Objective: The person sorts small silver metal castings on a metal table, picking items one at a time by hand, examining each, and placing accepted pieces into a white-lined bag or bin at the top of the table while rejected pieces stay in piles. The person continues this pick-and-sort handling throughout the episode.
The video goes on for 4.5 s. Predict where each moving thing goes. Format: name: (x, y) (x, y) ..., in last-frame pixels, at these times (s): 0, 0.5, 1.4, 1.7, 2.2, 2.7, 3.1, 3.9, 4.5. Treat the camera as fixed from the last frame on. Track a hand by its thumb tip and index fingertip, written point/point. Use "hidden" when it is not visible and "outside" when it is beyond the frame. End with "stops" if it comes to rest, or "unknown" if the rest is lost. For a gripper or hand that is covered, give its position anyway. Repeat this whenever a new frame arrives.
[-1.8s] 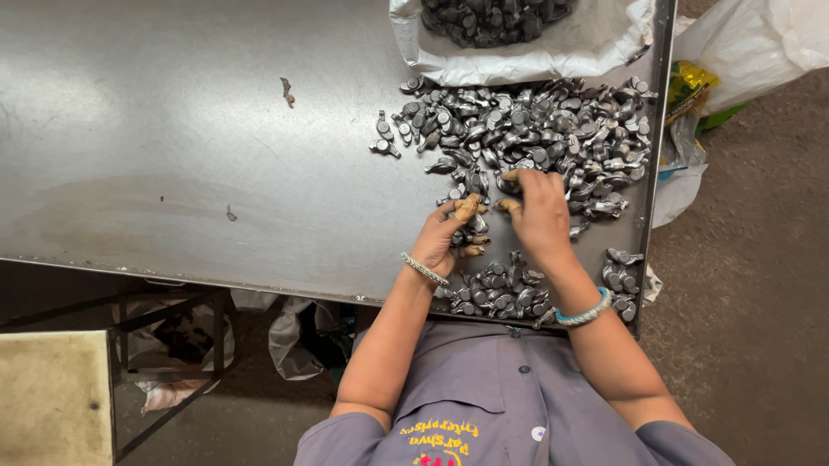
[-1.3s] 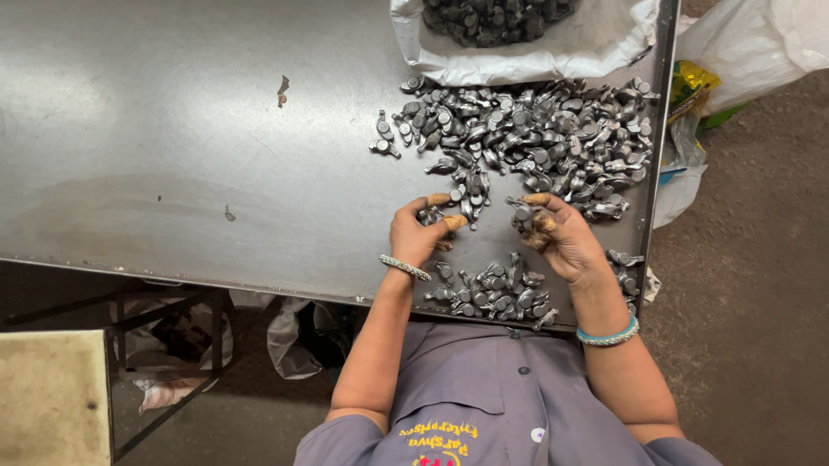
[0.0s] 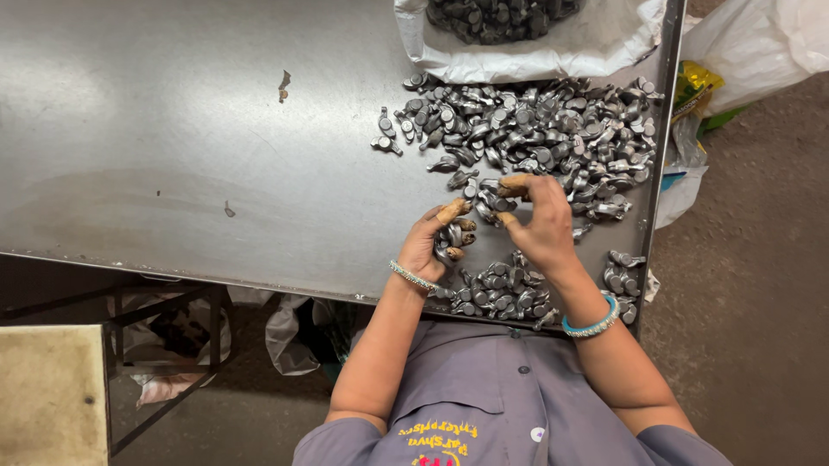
handful of silver metal castings: (448, 241) (470, 243) (475, 255) (475, 256) (440, 259) (418, 248) (469, 257) (501, 12) hidden
small silver metal casting: (501, 202) (505, 227) (510, 229) (511, 231) hidden hidden hidden hidden hidden
small silver metal casting: hidden hidden hidden hidden (486, 209) (508, 226) (524, 230) hidden hidden
small silver metal casting: hidden hidden hidden hidden hidden hidden hidden (484, 216) (510, 211)
left hand: (451, 207)/(463, 203) (479, 221)/(484, 215) (483, 216)/(494, 227) (484, 219)/(492, 230) (464, 266)/(454, 269) (445, 254)/(430, 262) (484, 232)/(488, 235) outside (502, 239)/(487, 205)
right hand: (504, 213)/(515, 184) (510, 237)/(527, 196) (531, 226)/(518, 219) (533, 228)/(520, 224) (499, 230)/(496, 199) (509, 232)/(516, 213) (538, 236)/(536, 212) (482, 224)/(482, 208) (529, 206)/(539, 191)

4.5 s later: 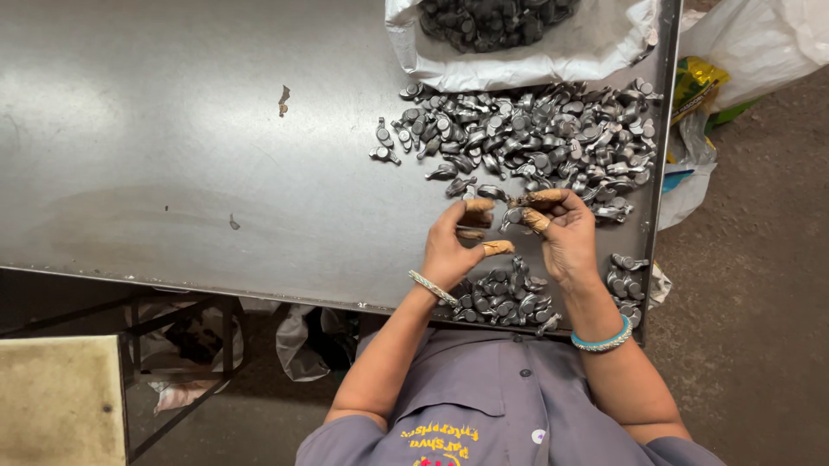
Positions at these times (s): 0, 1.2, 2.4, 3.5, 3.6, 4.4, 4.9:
small silver metal casting: hidden hidden (518, 233) (535, 215) (529, 217) hidden hidden
small silver metal casting: hidden hidden hidden hidden hidden (518, 210) (542, 222)
left hand: (504, 244)/(489, 210) (421, 183)/(384, 129) (481, 246)/(471, 230) (491, 230)/(497, 238) (493, 224)/(503, 231) (487, 251)/(478, 240) (507, 271)/(497, 263)
right hand: (531, 209)/(541, 195) (511, 214)/(509, 185) (518, 244)/(516, 220) (550, 220)/(530, 209) (544, 219)/(529, 212) (507, 220)/(518, 204) (559, 235)/(547, 207)

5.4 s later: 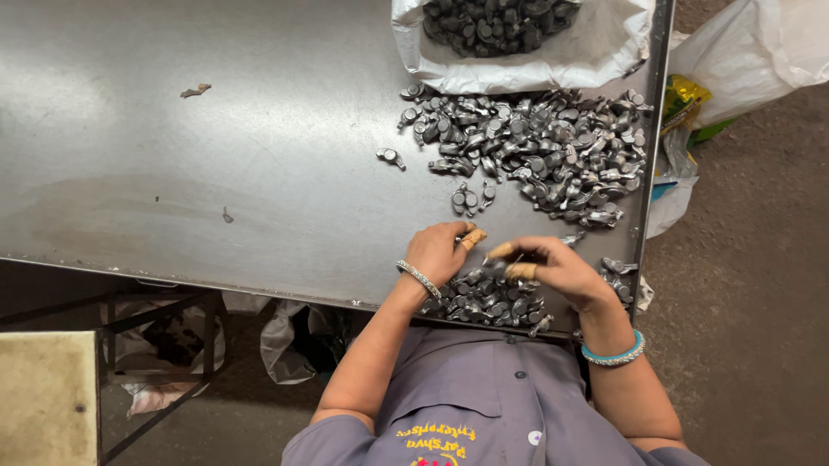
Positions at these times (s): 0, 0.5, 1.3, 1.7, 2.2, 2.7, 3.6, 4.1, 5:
small silver metal casting: (390, 157) (390, 157) (390, 157) (392, 157) (408, 182) (408, 179) hidden hidden hidden
small silver metal casting: (488, 194) (493, 209) (482, 235) hidden hidden hidden hidden hidden hidden
small silver metal casting: (471, 201) (471, 201) (471, 201) (473, 201) (503, 216) hidden hidden hidden hidden
small silver metal casting: (459, 199) (459, 199) (459, 199) (459, 199) (459, 199) (464, 208) (542, 226) hidden hidden
handful of silver metal castings: hidden hidden (464, 247) (388, 188) (406, 193) (421, 220) (451, 208) (461, 242) (454, 234)
small silver metal casting: hidden hidden hidden hidden hidden hidden hidden (492, 204) (513, 217)
left hand: (479, 235)/(473, 228) (473, 264)/(464, 260) (455, 208)/(480, 225) (417, 169)/(390, 150) (432, 179)/(423, 171) (432, 193)/(432, 187) (471, 202)/(466, 187) (455, 205)/(477, 220) (457, 205)/(474, 208)
right hand: (512, 274)/(495, 258) (498, 219)/(493, 195) (497, 222)/(491, 211) (466, 217)/(472, 193) (516, 225)/(513, 212) (456, 223)/(468, 193) (551, 229)/(536, 211) (498, 214)/(487, 194) (528, 215)/(521, 199)

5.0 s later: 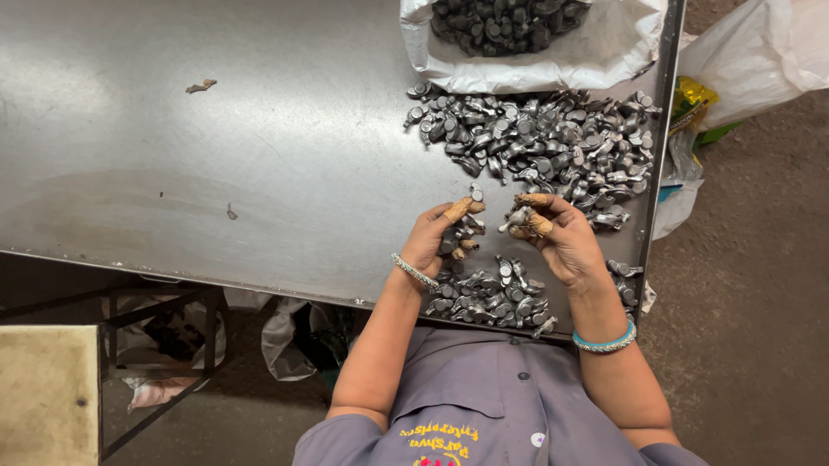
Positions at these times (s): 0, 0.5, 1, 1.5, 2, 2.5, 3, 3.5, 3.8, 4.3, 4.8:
handful of silver metal castings: (457, 234) (431, 231) (434, 228) (511, 25) hidden hidden hidden hidden hidden hidden hidden
small silver metal casting: (477, 193) (468, 202) (525, 201) (548, 69) hidden hidden hidden hidden hidden hidden hidden
small silver metal casting: hidden hidden hidden hidden (491, 143) (518, 197) (515, 225) (456, 206) hidden hidden hidden
small silver metal casting: hidden hidden hidden hidden hidden hidden hidden (500, 207) (508, 217) (473, 189) hidden
handful of silver metal castings: hidden hidden hidden hidden hidden hidden hidden hidden (439, 201) (456, 223) (444, 217)
left hand: (462, 205)/(478, 208) (422, 196)/(444, 200) (427, 191)/(450, 197) (493, 24)/outside (447, 153)/(429, 82) (465, 206)/(450, 153) (500, 228)/(499, 218) (439, 193)/(450, 194) (418, 188)/(436, 186) (452, 185)/(467, 201) (467, 212)/(464, 187)
right hand: (532, 216)/(526, 200) (493, 206)/(466, 189) (536, 209)/(524, 192) (554, 91)/(563, 61) (492, 151)/(491, 125) (525, 200)/(522, 176) (536, 219)/(520, 218) (508, 224)/(503, 193) (505, 223)/(510, 198) (486, 187)/(489, 170) (493, 182)/(494, 169)

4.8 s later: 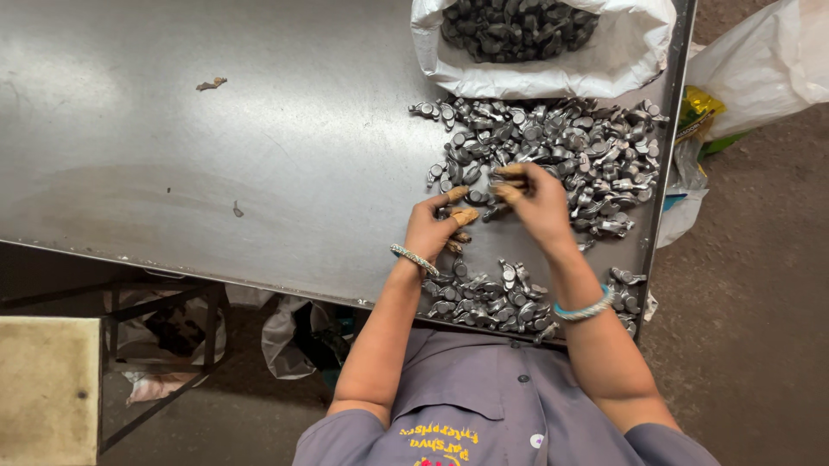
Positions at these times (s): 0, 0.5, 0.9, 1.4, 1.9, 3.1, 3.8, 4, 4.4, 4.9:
handful of silver metal castings: (448, 220) (463, 229) (456, 231) (470, 249) (469, 247) (455, 236) (446, 237) (455, 237) (464, 231) (495, 29)
small silver metal casting: (505, 184) (511, 211) hidden hidden hidden hidden hidden hidden hidden hidden
small silver metal casting: hidden hidden hidden hidden hidden (489, 201) (500, 207) (509, 205) (482, 203) hidden
left hand: (471, 215)/(469, 191) (481, 211)/(486, 201) (482, 237)/(484, 230) (486, 264)/(484, 252) (471, 203)/(491, 219) (468, 205)/(479, 210) (456, 208)/(468, 204) (464, 209)/(477, 207) (466, 207)/(475, 210) (518, 30)/outside
right hand: (497, 186)/(499, 173) (528, 209)/(516, 194) (505, 241)/(502, 225) (512, 226)/(510, 204) (515, 219)/(503, 209) (526, 222)/(514, 211) (517, 207)/(511, 198) (530, 208)/(518, 199) (492, 202)/(488, 186) (478, 215)/(477, 187)

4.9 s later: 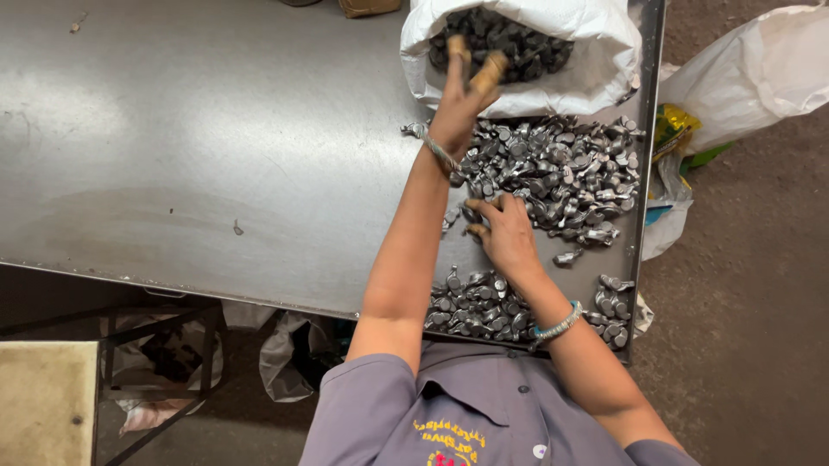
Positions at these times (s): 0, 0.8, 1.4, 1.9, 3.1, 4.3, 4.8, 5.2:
small silver metal casting: (471, 215) (528, 249) hidden hidden hidden hidden hidden hidden
small silver metal casting: hidden hidden (477, 218) (522, 246) hidden hidden hidden hidden
small silver metal casting: hidden hidden hidden hidden hidden (526, 240) (508, 241) hidden
handful of silver metal castings: hidden hidden hidden (447, 234) (439, 239) (419, 252) (466, 254) (455, 238)
left hand: (500, 55)/(476, 15) (463, 183)/(450, 152) (433, 209)/(441, 209) (467, 225)/(462, 218) (452, 221)/(460, 220) (425, 265)/(426, 243) (467, 230)/(480, 227) (479, 217)/(469, 191)
right hand: (471, 230)/(469, 202) (530, 257)/(536, 238) (471, 231)/(477, 205) (525, 254)/(534, 222) (502, 242)/(494, 228) (537, 238)/(525, 230) (519, 238)/(505, 230) (494, 222)/(488, 188)

